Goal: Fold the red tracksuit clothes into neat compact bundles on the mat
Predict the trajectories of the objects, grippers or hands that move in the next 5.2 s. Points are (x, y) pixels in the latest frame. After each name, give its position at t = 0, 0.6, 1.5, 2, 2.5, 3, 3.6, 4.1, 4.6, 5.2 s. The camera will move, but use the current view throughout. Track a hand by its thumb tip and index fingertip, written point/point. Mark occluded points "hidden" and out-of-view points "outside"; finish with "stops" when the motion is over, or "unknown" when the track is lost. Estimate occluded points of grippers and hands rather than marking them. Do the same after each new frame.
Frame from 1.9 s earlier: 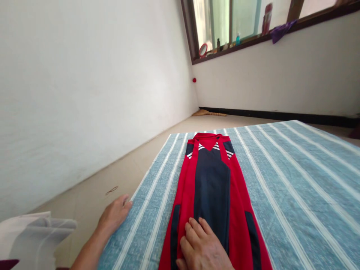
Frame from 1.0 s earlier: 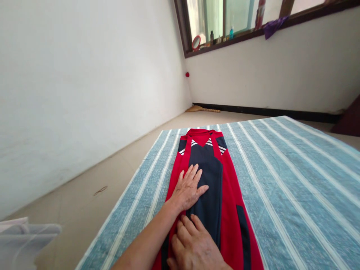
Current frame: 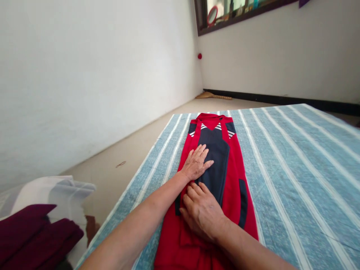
left hand: (212, 163)/(209, 151) (196, 174)/(198, 165) (191, 232)/(203, 223) (179, 246)/(195, 236) (165, 239)/(189, 237) (167, 243)/(188, 236) (169, 240)/(186, 237) (168, 234)/(186, 232) (172, 227)/(189, 223) (174, 240)/(190, 216)
right hand: (180, 210)/(183, 201) (183, 209)/(187, 206) (219, 243)/(209, 240) (227, 249)/(208, 238) outside/(233, 245) (256, 257)/(231, 239) (242, 255)/(219, 236) outside/(207, 246) outside/(205, 250) (230, 255)/(205, 240)

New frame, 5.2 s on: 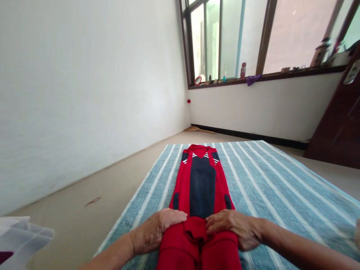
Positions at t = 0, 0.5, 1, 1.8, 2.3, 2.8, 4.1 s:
red and navy tracksuit jacket: (201, 210) (204, 208) (207, 206) (205, 195) (209, 210) (216, 233) (217, 231)

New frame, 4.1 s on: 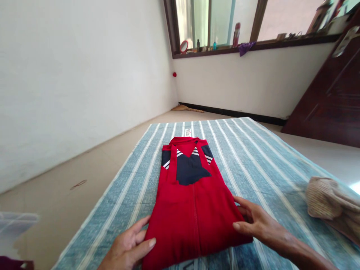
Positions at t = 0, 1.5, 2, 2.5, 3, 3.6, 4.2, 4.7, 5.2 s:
left hand: (157, 236)/(153, 214) (175, 206)/(181, 190) (170, 194)/(170, 182) (170, 194)/(162, 185) (174, 197)/(167, 190) (174, 196)/(177, 186) (172, 195)/(177, 193) (165, 193)/(165, 183) (178, 204)/(180, 193)
right hand: (234, 222)/(220, 198) (232, 206)/(225, 197) (195, 195)/(195, 189) (189, 204)/(191, 190) (192, 205)/(196, 192) (192, 196)/(195, 189) (189, 195)/(185, 188) (188, 195)/(185, 190) (185, 191)/(187, 186)

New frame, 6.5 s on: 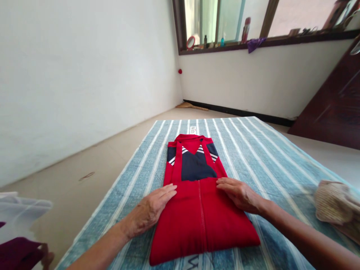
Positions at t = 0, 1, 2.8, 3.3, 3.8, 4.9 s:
red and navy tracksuit jacket: (200, 199) (200, 199) (190, 152) (190, 152) (190, 153) (189, 155)
left hand: (166, 201)/(179, 194) (160, 205)/(177, 197) (168, 152)/(172, 157) (172, 151)/(175, 154) (168, 144)/(167, 151) (170, 141)/(167, 141)
right hand: (225, 191)/(215, 191) (238, 208)/(222, 196) (207, 143)/(205, 149) (208, 148)/(205, 149) (209, 142)/(211, 149) (207, 138)/(210, 137)

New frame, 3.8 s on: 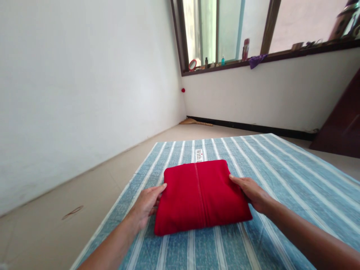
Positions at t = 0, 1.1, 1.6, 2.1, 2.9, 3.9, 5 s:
red and navy tracksuit jacket: (201, 196) (199, 196) (201, 194) (201, 196) (202, 198) (202, 200) (225, 266)
left hand: (169, 185)/(168, 192) (173, 175)/(169, 176) (171, 173)/(171, 175) unknown
right hand: (228, 177)/(232, 188) (222, 167)/(227, 167) (222, 166)/(228, 170) (225, 167)/(229, 170) (199, 175)/(202, 166) unknown

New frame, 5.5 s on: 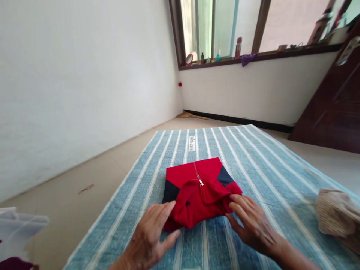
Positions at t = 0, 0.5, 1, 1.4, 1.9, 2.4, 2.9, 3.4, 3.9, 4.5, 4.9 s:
left hand: (173, 225)/(178, 203) (188, 192)/(189, 192) (191, 183)/(189, 186) (186, 180)/(184, 185) (205, 186)/(210, 178) (207, 177)/(207, 176) (204, 173)/(207, 170) (203, 173)/(206, 167) (204, 175)/(207, 177) (204, 183)/(207, 181) (203, 179)/(204, 181)
right hand: (230, 211)/(226, 208) (216, 193)/(212, 194) (212, 179)/(206, 184) (210, 180)/(213, 191) (210, 178)/(219, 186) (212, 171)/(222, 183) (214, 172)/(216, 180) (216, 182)/(218, 179) (225, 193)/(223, 196) (226, 191)/(224, 195) (226, 195)/(225, 198)

